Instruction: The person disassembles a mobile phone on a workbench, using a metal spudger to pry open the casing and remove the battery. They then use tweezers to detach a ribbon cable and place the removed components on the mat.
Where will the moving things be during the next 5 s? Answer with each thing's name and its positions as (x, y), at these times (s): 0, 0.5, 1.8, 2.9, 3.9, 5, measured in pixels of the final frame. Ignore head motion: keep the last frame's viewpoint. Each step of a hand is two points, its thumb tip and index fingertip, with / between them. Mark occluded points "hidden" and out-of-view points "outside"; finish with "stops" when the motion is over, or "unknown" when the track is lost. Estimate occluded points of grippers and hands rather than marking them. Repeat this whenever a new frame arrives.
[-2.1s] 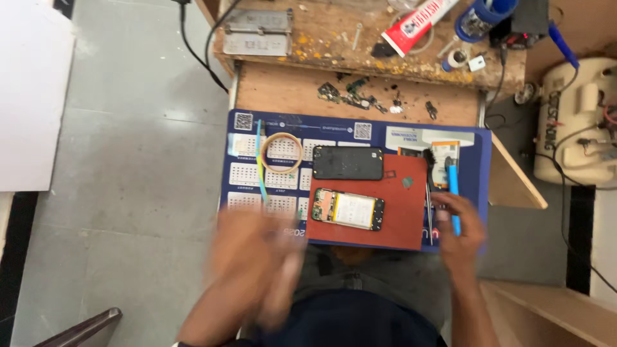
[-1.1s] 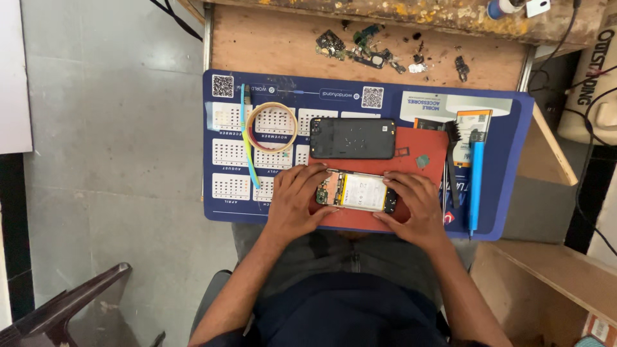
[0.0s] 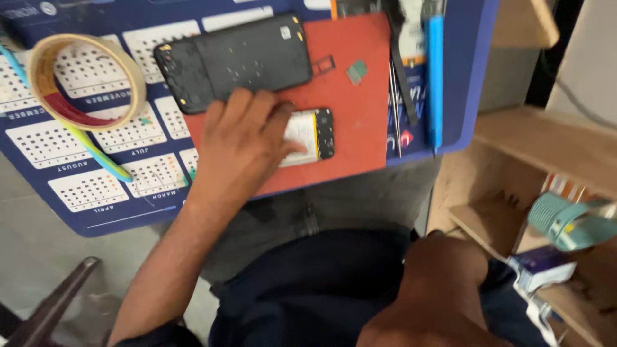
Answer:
opened phone with exposed battery: (294, 138) (291, 133) (286, 116) (271, 130) stops
metal tweezers: (395, 111) (395, 111) (395, 64) (375, 131) (364, 156) hidden
left hand: (292, 148)/(281, 112) (292, 106)/(288, 104) (291, 128)/(282, 91) (285, 158)/(262, 94) (287, 160)/(264, 93) (283, 157)/(265, 102)
right hand: outside (384, 124)/(401, 110) (377, 79)/(376, 61) (359, 123)/(365, 115) (354, 143)/(354, 131) (380, 110)/(372, 107)

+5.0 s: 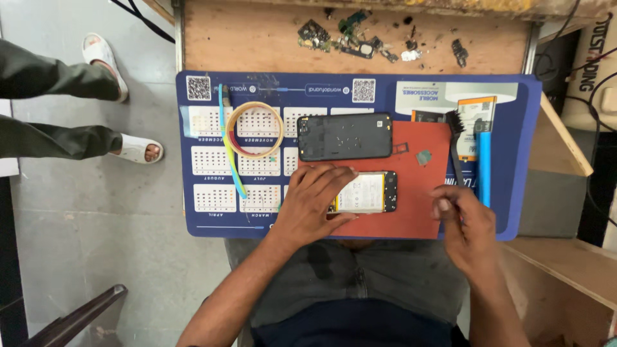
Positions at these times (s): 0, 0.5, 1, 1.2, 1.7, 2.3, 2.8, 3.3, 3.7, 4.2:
opened phone with exposed battery: (357, 192) (368, 204) (348, 186) (347, 183) (347, 178) (343, 182) (335, 191) stops
metal tweezers: hidden (384, 192) (395, 196) (379, 189) (374, 189) (381, 190) (377, 193) (377, 195) (418, 187) (421, 194)
left hand: (353, 219)/(353, 173) (350, 216)/(362, 203) (356, 202)/(353, 171) (350, 193)/(353, 171) (347, 189)/(352, 171) (341, 192)/(353, 170) (327, 214)/(354, 160) (330, 215)/(351, 157) (331, 217)/(351, 158) (327, 219)/(351, 159)
right hand: (439, 198)/(432, 195) (376, 204)/(379, 182) (370, 197)/(374, 186) (366, 199)/(376, 180) (370, 193)/(379, 177) (372, 191)/(375, 184) (368, 196)/(366, 191) (367, 194)/(367, 189) (397, 191)/(395, 179) (406, 194)/(407, 186)

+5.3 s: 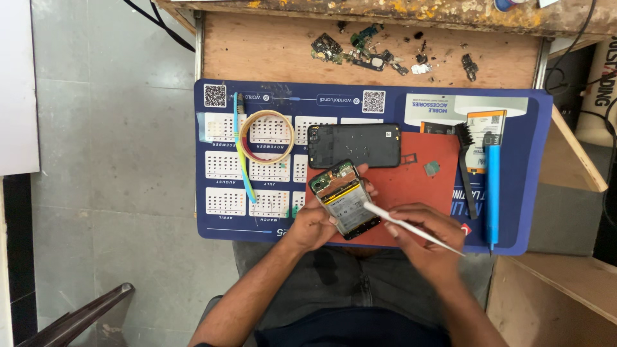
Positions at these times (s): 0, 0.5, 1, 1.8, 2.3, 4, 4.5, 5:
opened phone with exposed battery: (345, 200) (344, 200) (341, 198) (342, 199) (344, 198) (347, 165) (358, 178) (347, 192)
metal tweezers: (413, 228) (419, 228) (416, 235) (409, 238) (436, 176) (431, 187) stops
left hand: (329, 221)/(363, 169) (329, 221)/(363, 169) (323, 221)/(357, 165) (325, 223)/(359, 167) (326, 219)/(359, 166) (324, 204)/(348, 175) (346, 195)/(376, 147) (334, 208)/(368, 151)
right hand: (390, 225)/(392, 213) (398, 220)/(400, 209) (393, 222)/(396, 214) (385, 219)/(388, 213) (430, 188)/(440, 199) (302, 183)/(291, 163) (423, 181)/(420, 176) (397, 208)/(395, 198)

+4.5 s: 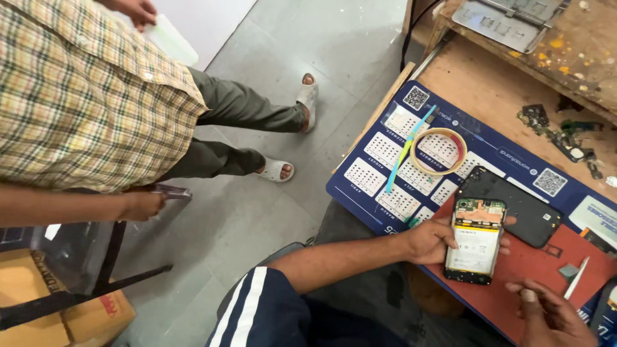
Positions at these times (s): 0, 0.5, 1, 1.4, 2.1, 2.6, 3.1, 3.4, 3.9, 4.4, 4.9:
opened phone with exposed battery: (474, 241) (468, 244) (466, 244) (463, 244) stops
left hand: (456, 248)/(508, 227) (451, 248)/(508, 224) (443, 252)/(498, 227) (442, 255)/(497, 229) (441, 253)/(496, 233) (440, 252)/(496, 239) (440, 253)/(490, 232) (440, 257)/(493, 236) stops
right hand: (527, 288)/(525, 283) (501, 291)/(507, 281) (489, 282)/(497, 276) (485, 283)/(492, 277) (490, 283)/(495, 274) (484, 285)/(485, 280) (492, 294)/(499, 292) (499, 278)/(506, 269) (490, 275)/(497, 271) (486, 283)/(488, 276) (481, 283)/(486, 276)

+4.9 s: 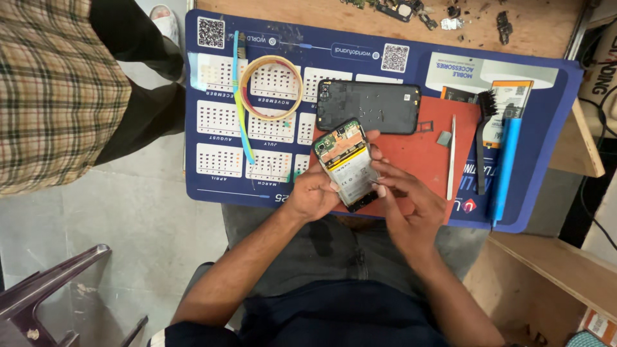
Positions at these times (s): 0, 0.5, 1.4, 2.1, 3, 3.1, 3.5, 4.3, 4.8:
left hand: (330, 189)/(373, 135) (327, 190)/(369, 136) (322, 188)/(364, 134) (322, 188)/(363, 135) (323, 191)/(366, 139) (323, 191)/(366, 139) (322, 191)/(365, 139) (322, 195)/(361, 150) (328, 191)/(354, 138)
right hand: (380, 186)/(381, 179) (348, 201)/(351, 195) (343, 202)/(347, 199) (349, 211)/(355, 210) (372, 167)/(376, 162) (372, 166)/(376, 163) (371, 169)/(375, 165) (374, 168)/(375, 166) (378, 174)/(376, 161)

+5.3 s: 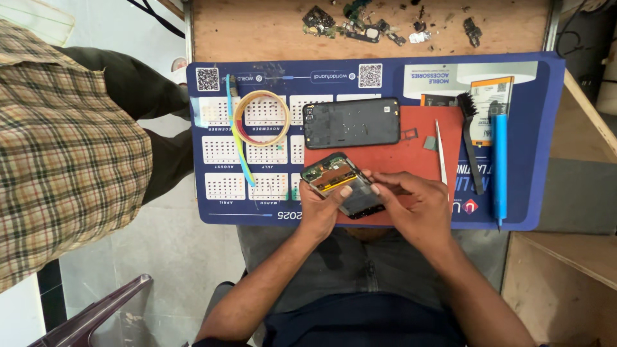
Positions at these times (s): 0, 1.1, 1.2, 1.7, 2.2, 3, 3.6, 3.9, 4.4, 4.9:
opened phone with exposed battery: (344, 186) (344, 182) (344, 182) (343, 180) (368, 176) (370, 181) stops
left hand: (348, 187)/(348, 169) (343, 179)/(355, 165) (344, 179)/(356, 164) (336, 176)/(349, 160) (380, 188)/(373, 171) (384, 179)/(374, 177) stops
right hand: (375, 187)/(376, 173) (376, 185)/(383, 188) (374, 184)/(385, 190) (373, 180)/(375, 163) (395, 181)/(401, 171) (400, 181)/(403, 185) (392, 188)/(400, 183) (403, 191)/(398, 185) (412, 204)/(399, 188) (398, 189)/(395, 183)

